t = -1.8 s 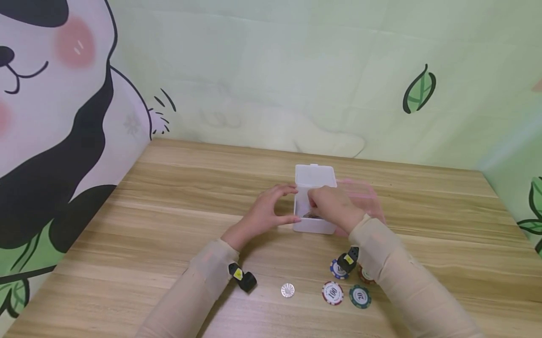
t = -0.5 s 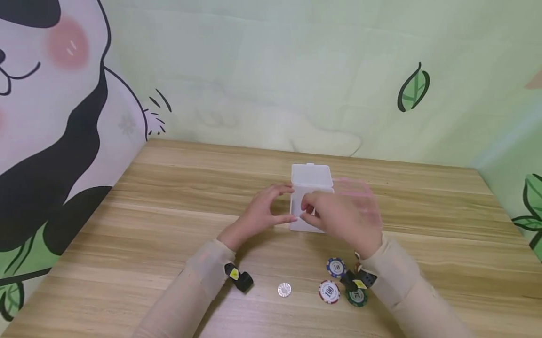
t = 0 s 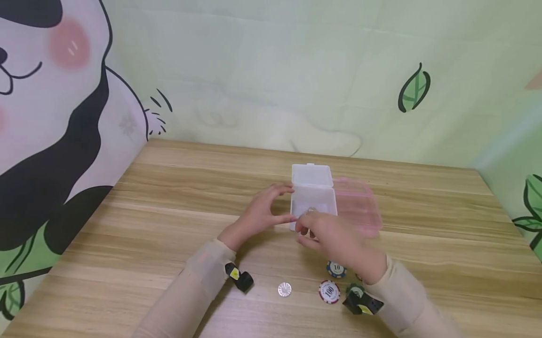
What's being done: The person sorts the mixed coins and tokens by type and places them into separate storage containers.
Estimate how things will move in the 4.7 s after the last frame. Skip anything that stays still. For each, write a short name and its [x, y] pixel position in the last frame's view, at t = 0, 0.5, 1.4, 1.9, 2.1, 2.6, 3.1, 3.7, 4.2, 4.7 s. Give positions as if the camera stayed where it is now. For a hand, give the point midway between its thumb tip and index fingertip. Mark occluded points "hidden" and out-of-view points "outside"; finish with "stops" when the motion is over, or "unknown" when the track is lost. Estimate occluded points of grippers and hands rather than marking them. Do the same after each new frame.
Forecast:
silver coin: [285, 289] [285, 289] [285, 289] [284, 288] [284, 288] [284, 288] [282, 291] [287, 276] [294, 255] [301, 234]
right hand: [293, 231] [284, 258] [281, 277] [282, 277] [282, 277] [282, 277] [280, 281] [284, 267] [291, 248] [299, 228]

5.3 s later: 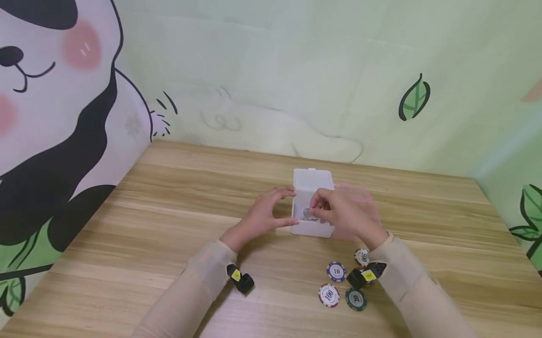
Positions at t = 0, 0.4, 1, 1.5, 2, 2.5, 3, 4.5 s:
right hand: [305, 208] [301, 206] [300, 210] [300, 210] [301, 209] [299, 208] [300, 208] [353, 209]

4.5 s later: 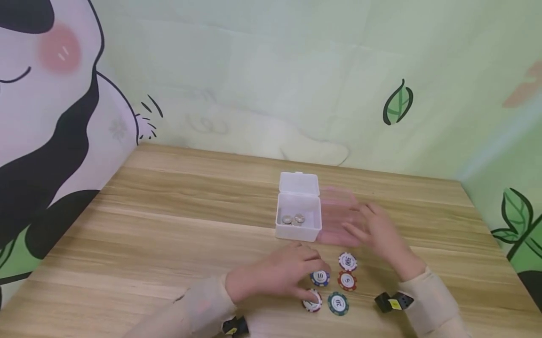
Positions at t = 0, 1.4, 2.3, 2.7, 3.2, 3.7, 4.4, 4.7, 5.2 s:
white and red 100 poker chip: [312, 301] [312, 301] [314, 286] [320, 267] [326, 238] [334, 224] [334, 219] [333, 220] [331, 224]
left hand: [316, 277] [305, 290] [309, 278] [311, 260] [317, 234] [324, 220] [327, 213] stops
right hand: [337, 212] [345, 219] stops

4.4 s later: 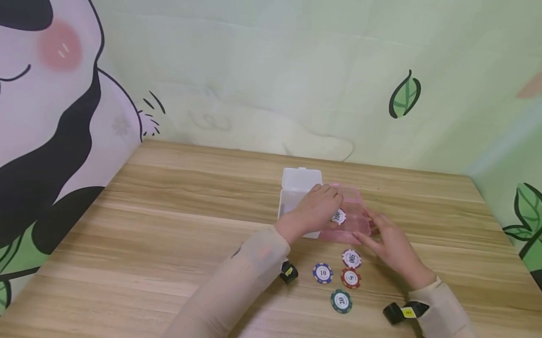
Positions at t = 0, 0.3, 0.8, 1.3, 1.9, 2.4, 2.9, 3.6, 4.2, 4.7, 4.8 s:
blue 10 poker chip: [323, 273] [323, 273] [323, 273] [323, 273] [323, 273] [323, 273] [324, 274] [324, 273] [326, 271] [329, 261] [331, 258]
left hand: [330, 210] [331, 211] [330, 210] [334, 213] [332, 239] [325, 259] [317, 265] [315, 266] [317, 264] [321, 254] [323, 251]

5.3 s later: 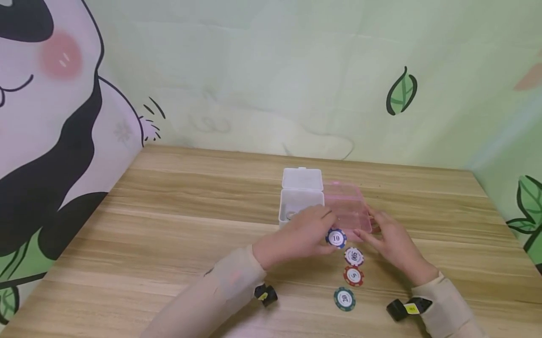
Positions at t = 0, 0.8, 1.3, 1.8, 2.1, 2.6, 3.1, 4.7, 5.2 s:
blue 10 poker chip: [336, 238] [339, 215] [341, 213] [337, 221] stops
left hand: [327, 232] [330, 212] [331, 209] [332, 212] [332, 211] [335, 211] [338, 218] [332, 251] [335, 267]

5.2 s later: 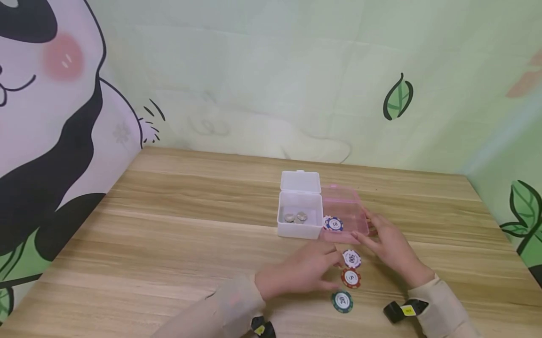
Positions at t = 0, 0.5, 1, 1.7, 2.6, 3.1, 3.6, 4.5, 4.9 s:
green 20 poker chip: [342, 301] [342, 301] [342, 300] [343, 300] [342, 288] [339, 275] [336, 261] [341, 225] [344, 220]
left hand: [333, 269] [336, 284] [336, 292] [336, 292] [335, 280] [333, 268] [329, 255] [334, 221] [336, 216]

